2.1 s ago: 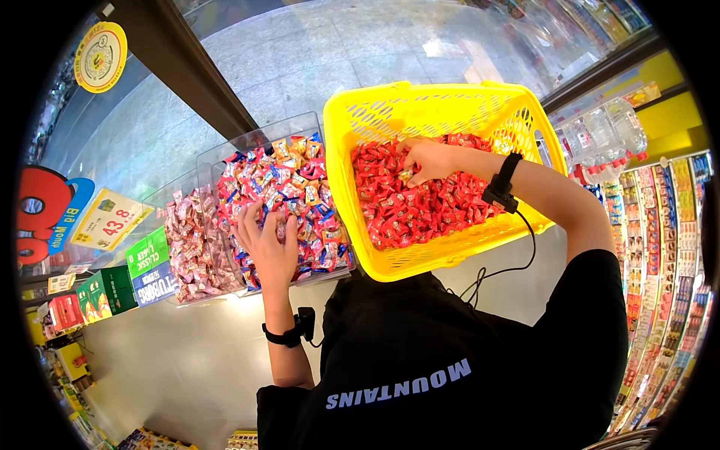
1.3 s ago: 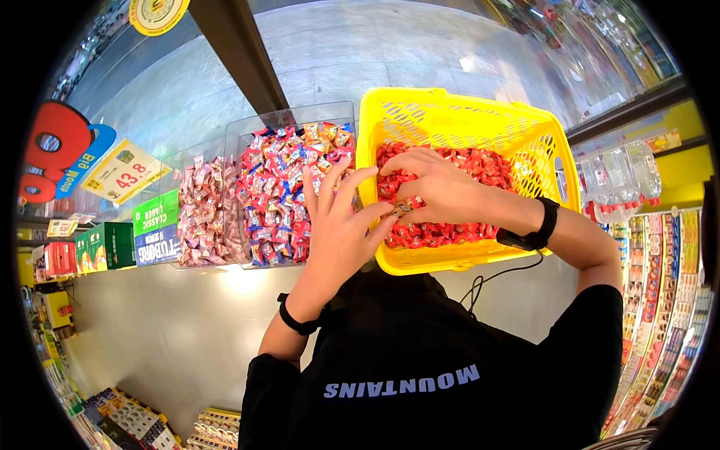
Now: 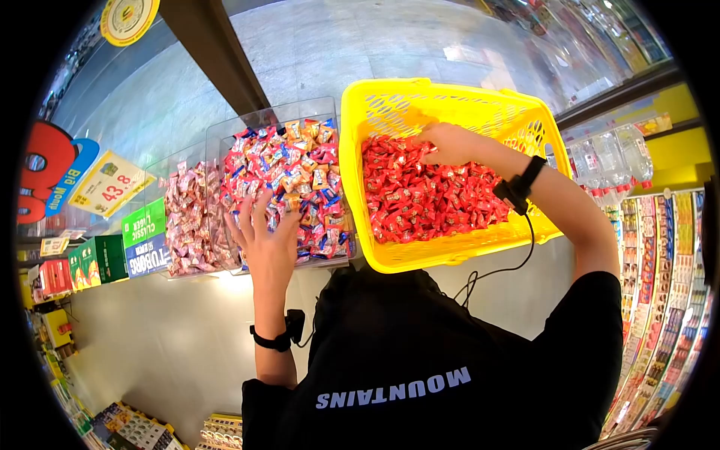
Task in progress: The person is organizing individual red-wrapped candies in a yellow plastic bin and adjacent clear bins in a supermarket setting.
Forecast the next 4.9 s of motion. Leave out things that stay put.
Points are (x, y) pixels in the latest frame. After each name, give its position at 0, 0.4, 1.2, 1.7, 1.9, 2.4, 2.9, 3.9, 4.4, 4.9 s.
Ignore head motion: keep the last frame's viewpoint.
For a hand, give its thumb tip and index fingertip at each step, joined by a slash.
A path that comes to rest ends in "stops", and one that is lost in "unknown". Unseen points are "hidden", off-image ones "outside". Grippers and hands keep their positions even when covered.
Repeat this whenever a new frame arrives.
pink and white wrapped candy: hidden hidden hidden hidden (396, 167) (374, 255) hidden hidden hidden hidden
left hand: (297, 222)/(295, 217) (322, 219)/(315, 201) (318, 218)/(311, 193) (318, 217)/(311, 196) (327, 219)/(325, 194) (374, 262)/(367, 241) (303, 215)/(297, 201) (509, 206)/(515, 179) (476, 215)/(477, 187) (472, 232)/(474, 202)
right hand: (422, 164)/(415, 151) (425, 196)/(399, 161) (426, 156)/(414, 143) (414, 162)/(418, 154) (403, 182)/(404, 165) (398, 265)/(388, 246) (448, 245)/(452, 229) (560, 200)/(570, 182) (558, 197)/(566, 180) (557, 197)/(564, 182)

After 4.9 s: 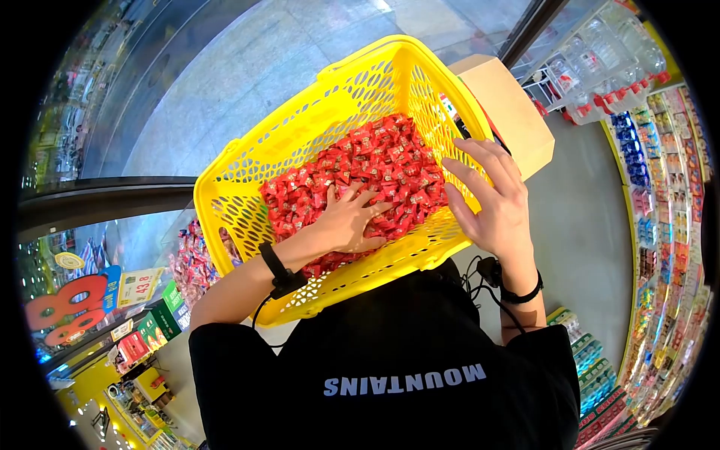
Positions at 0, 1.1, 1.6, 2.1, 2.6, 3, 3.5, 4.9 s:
pale pink wrapped candy: hidden (365, 177) (330, 231) (240, 266) hidden hidden hidden hidden
left hand: (383, 245)/(387, 203) (354, 181)/(350, 176) (319, 242)/(307, 236) (233, 277)/(223, 278) (217, 272)/(212, 273) (230, 280)/(217, 273) (233, 281)/(221, 277) (255, 304)/(238, 294)
right hand: (453, 187)/(449, 163) (451, 186)/(450, 168) (440, 191)/(438, 174) (427, 198)/(420, 179) (359, 186)/(355, 171) (357, 183)/(346, 191) (366, 184)/(358, 170) (249, 292)/(232, 289)

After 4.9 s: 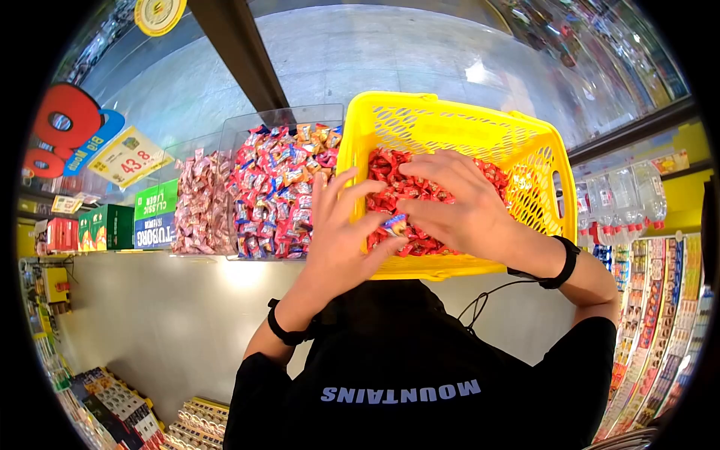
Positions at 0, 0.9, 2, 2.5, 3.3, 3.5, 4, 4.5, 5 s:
blue and gold wrapped candy: hidden hidden (470, 202) (434, 215) hidden hidden hidden hidden hidden
left hand: (397, 241)/(381, 220) (328, 210)/(316, 170) (320, 204)/(308, 165) (353, 208)/(346, 184) (315, 204)/(297, 199) (318, 204)/(303, 194) (319, 193)/(310, 184) (330, 201)/(325, 186) (321, 198)/(320, 184)
right hand: (420, 221)/(410, 206) (472, 209)/(465, 182) (461, 194)/(465, 194) (423, 209)/(426, 202) (457, 191)/(457, 171) (460, 188)/(461, 168) (459, 189)/(457, 164) (457, 189)/(458, 159) (465, 204)/(455, 157)

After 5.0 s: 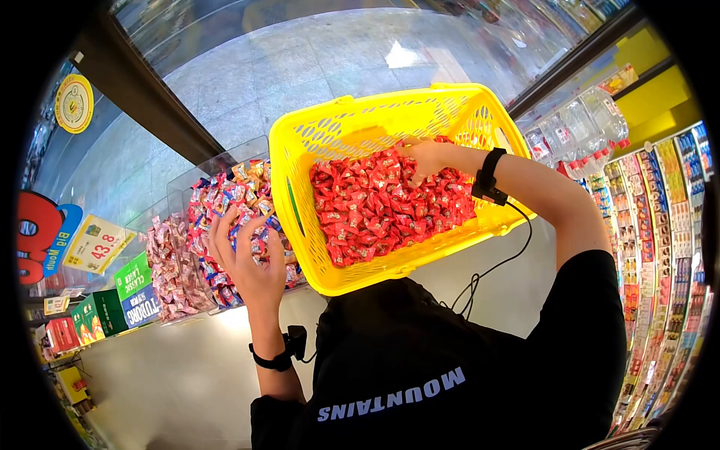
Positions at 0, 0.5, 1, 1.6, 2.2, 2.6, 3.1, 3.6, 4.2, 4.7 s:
pink and white wrapped candy: hidden (320, 211) (254, 247) hidden hidden hidden hidden hidden hidden hidden
left hand: (267, 233)/(260, 221) (318, 227)/(299, 207) (263, 244)/(254, 232) stops
right hand: (417, 189)/(394, 147) (390, 256)/(322, 220) (393, 177)/(379, 172) (388, 176)/(382, 164) (386, 164)/(384, 159) (398, 203)/(385, 196) (406, 235)/(366, 221) (427, 229)/(391, 218) (392, 198)/(379, 190) (393, 196)/(383, 184)

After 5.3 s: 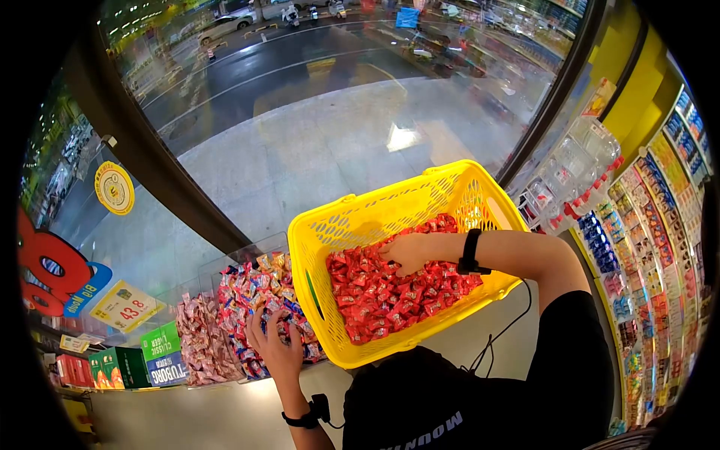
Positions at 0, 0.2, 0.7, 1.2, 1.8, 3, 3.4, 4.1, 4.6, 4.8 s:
left hand: (289, 328)/(280, 315) (290, 326)/(279, 313) (290, 326)/(280, 314) (289, 326)/(280, 313) (289, 326)/(281, 313) (280, 328)/(271, 323) (290, 327)/(278, 318) (285, 331)/(279, 328) (296, 326)/(285, 316) (315, 323)/(308, 313)
right hand: (401, 275)/(387, 259) (407, 285)/(379, 271) (406, 265)/(393, 253) (413, 282)/(401, 285) (408, 272)/(383, 262) (394, 306)/(384, 301) (380, 299)/(372, 290) (379, 321)/(373, 309) (368, 300)/(368, 292) (380, 296)/(379, 288)

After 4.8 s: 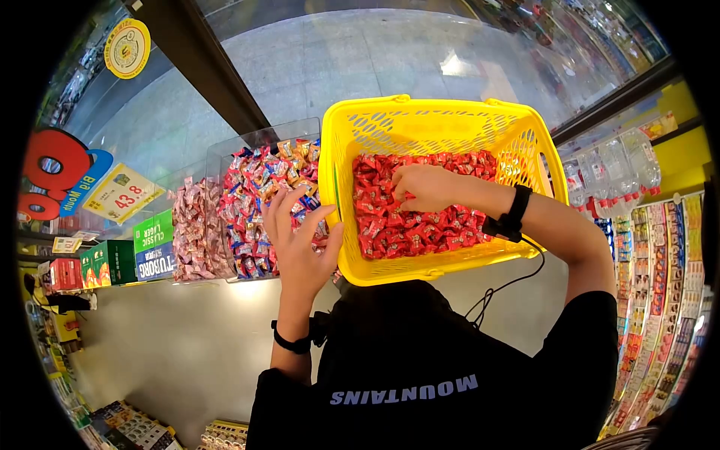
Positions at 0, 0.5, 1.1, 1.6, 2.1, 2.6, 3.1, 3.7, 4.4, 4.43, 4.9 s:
pink-red wrapped candy: hidden hidden hidden hidden (423, 170) (302, 233) hidden hidden hidden hidden hidden
left hand: (334, 226)/(328, 212) (338, 232)/(331, 228) (307, 223)/(303, 215) (306, 231)/(299, 222) (313, 232)/(307, 220) (315, 227)/(306, 217) (301, 231)/(289, 226) stops
right hand: (406, 214)/(406, 205) (380, 230)/(383, 221) (401, 204)/(400, 195) (449, 202)/(443, 194) (410, 193)/(409, 185) (399, 217)/(391, 209) (425, 227)/(417, 214) (398, 230)/(390, 214) (445, 222)/(427, 192) (444, 220)/(427, 192) (418, 217)/(423, 206)

